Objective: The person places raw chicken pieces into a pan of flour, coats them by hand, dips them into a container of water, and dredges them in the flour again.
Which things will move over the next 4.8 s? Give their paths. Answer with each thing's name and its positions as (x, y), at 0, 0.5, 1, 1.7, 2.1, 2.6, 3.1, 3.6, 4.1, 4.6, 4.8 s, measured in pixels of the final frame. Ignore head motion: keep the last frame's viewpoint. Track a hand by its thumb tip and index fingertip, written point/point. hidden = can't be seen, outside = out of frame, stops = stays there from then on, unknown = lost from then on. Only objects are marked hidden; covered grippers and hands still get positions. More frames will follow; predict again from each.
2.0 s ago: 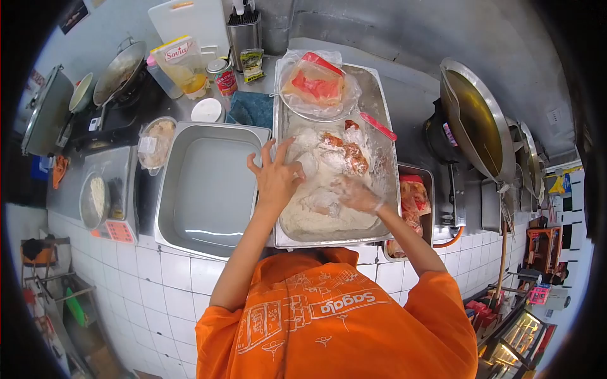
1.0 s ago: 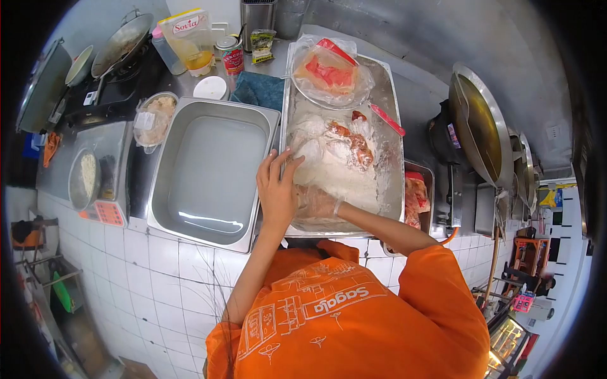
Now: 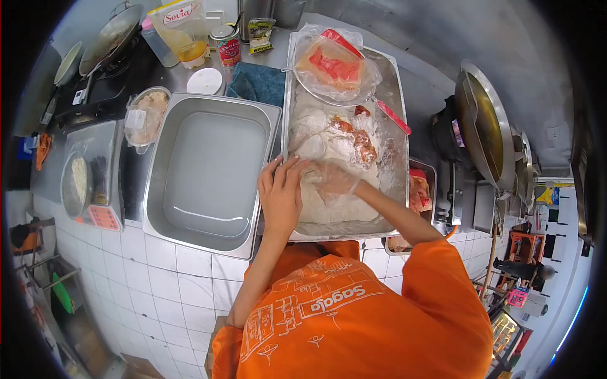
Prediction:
flour-coated chicken piece: (315, 178) (335, 194) (326, 193) (311, 190) stops
flour-coated chicken piece: (311, 149) (311, 149) (311, 149) (316, 153) (325, 166) (331, 174) (328, 177) (337, 182) (334, 196) (335, 181) (330, 171)
right hand: (310, 185)/(305, 170) (341, 198)/(330, 193) (344, 190)/(335, 172) (316, 162)/(314, 143) (323, 179)/(324, 158) (323, 181)/(329, 172) (313, 181)/(315, 168) (326, 182)/(341, 157) (337, 212)/(336, 181) (335, 182)/(327, 164) (323, 175)/(325, 161)

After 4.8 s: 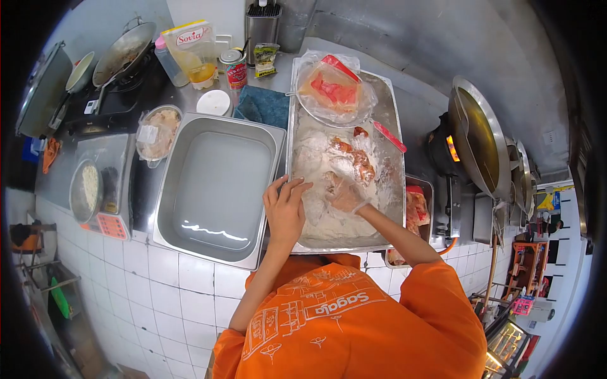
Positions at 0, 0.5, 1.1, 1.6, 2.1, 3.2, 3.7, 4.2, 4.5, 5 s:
flour-coated chicken piece: (331, 189) (329, 196) (327, 187) (331, 189) (340, 202) (322, 169) stops
red marinated chicken piece: (363, 166) (363, 166) (363, 166) (363, 166) (363, 166) (363, 166) (363, 166) (363, 166) (364, 168) (359, 185)
right hand: (324, 193)/(326, 180) (320, 203)/(319, 191) (316, 188)/(318, 178) (330, 200)/(326, 180) (340, 203)/(336, 190) (319, 171)/(321, 157) (357, 213)/(366, 200) (323, 231)/(322, 212) (360, 183)/(374, 160) (356, 191)/(358, 180)

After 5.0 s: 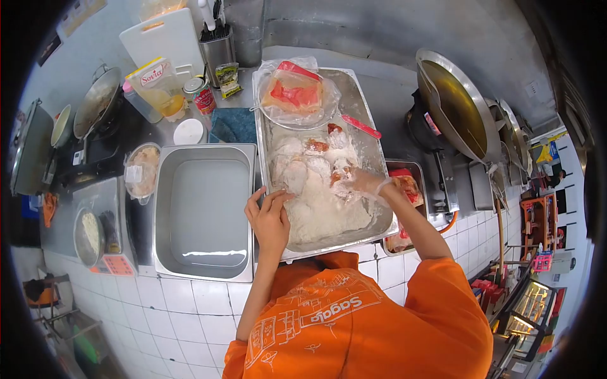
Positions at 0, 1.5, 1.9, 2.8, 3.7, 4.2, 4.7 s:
red marinated chicken piece: (342, 181) (328, 204) (315, 195) hidden hidden hidden hidden
right hand: (337, 187)/(339, 176) (328, 209)/(316, 195) (314, 210)/(318, 179) (345, 173)/(348, 154) (336, 199)/(332, 180) (330, 199)/(328, 189) (325, 214)/(324, 187)

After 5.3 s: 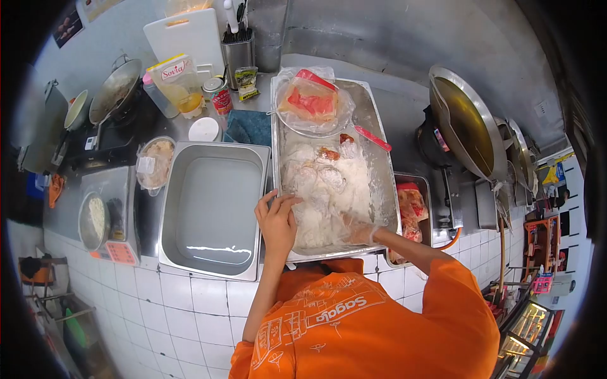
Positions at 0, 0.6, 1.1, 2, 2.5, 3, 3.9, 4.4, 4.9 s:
small red chicken piece: (348, 144) (348, 144) (348, 144) (348, 144) (348, 144) (347, 143) (338, 185) hidden hidden
right hand: (337, 239)/(337, 212) (332, 182)/(332, 164) (343, 176)/(348, 157) (316, 183)/(339, 168) (331, 163)/(333, 155) (329, 164)/(336, 143) (336, 197)/(335, 173) (331, 179)/(335, 158) (324, 192)/(329, 168)

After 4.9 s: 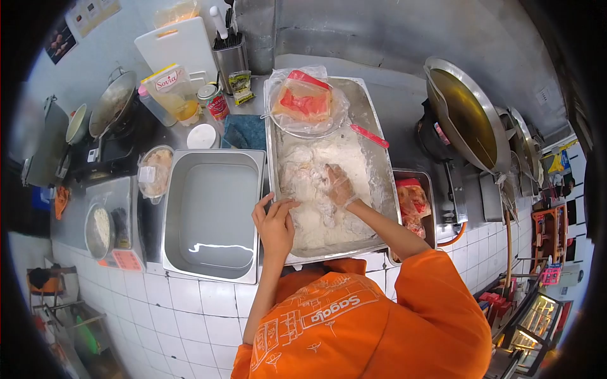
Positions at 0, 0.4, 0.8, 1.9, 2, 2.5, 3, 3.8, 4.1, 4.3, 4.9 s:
bunch of floured chicken pieces: hidden hidden hidden (313, 202) (310, 200) (306, 206) (309, 190) (309, 179) (307, 185) (308, 184) (299, 181)
right hand: (324, 192)/(327, 168) (326, 157)/(334, 140) (320, 135)/(327, 122) (323, 168)/(319, 157) (320, 178)/(316, 170) (326, 212)/(325, 192) (324, 189)/(324, 179) (317, 187)/(316, 162) (310, 201)/(310, 171) (310, 202)/(309, 170) (297, 191)/(301, 162)

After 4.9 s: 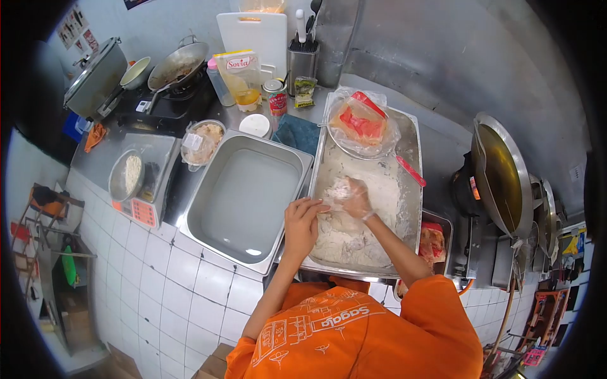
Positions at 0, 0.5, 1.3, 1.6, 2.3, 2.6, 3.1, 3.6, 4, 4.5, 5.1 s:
steel pan of water: (247, 201) (247, 201) (262, 195) stops
bunch of floured chicken pieces: (340, 191) (350, 187) (251, 196) (262, 200) (242, 182) (248, 181) (246, 182) (257, 168) (356, 194) (354, 206) (354, 206)
left hand: (313, 216)/(325, 208) (183, 201)/(178, 189) (183, 211)/(192, 195) (168, 218)/(176, 203) (150, 226)/(156, 209) (152, 225)/(158, 206) (159, 222)/(165, 206) (209, 214)/(193, 198) (220, 211)/(203, 197) stops
right hand: (331, 202)/(342, 177) (359, 189)/(369, 167) (260, 193)/(258, 174) (265, 199)/(261, 191) (250, 182)/(253, 165) (253, 173)/(256, 162) (245, 175)/(249, 165) (261, 159)/(271, 146) (363, 189)/(367, 180) (381, 222)/(384, 213) (359, 227)/(373, 214)

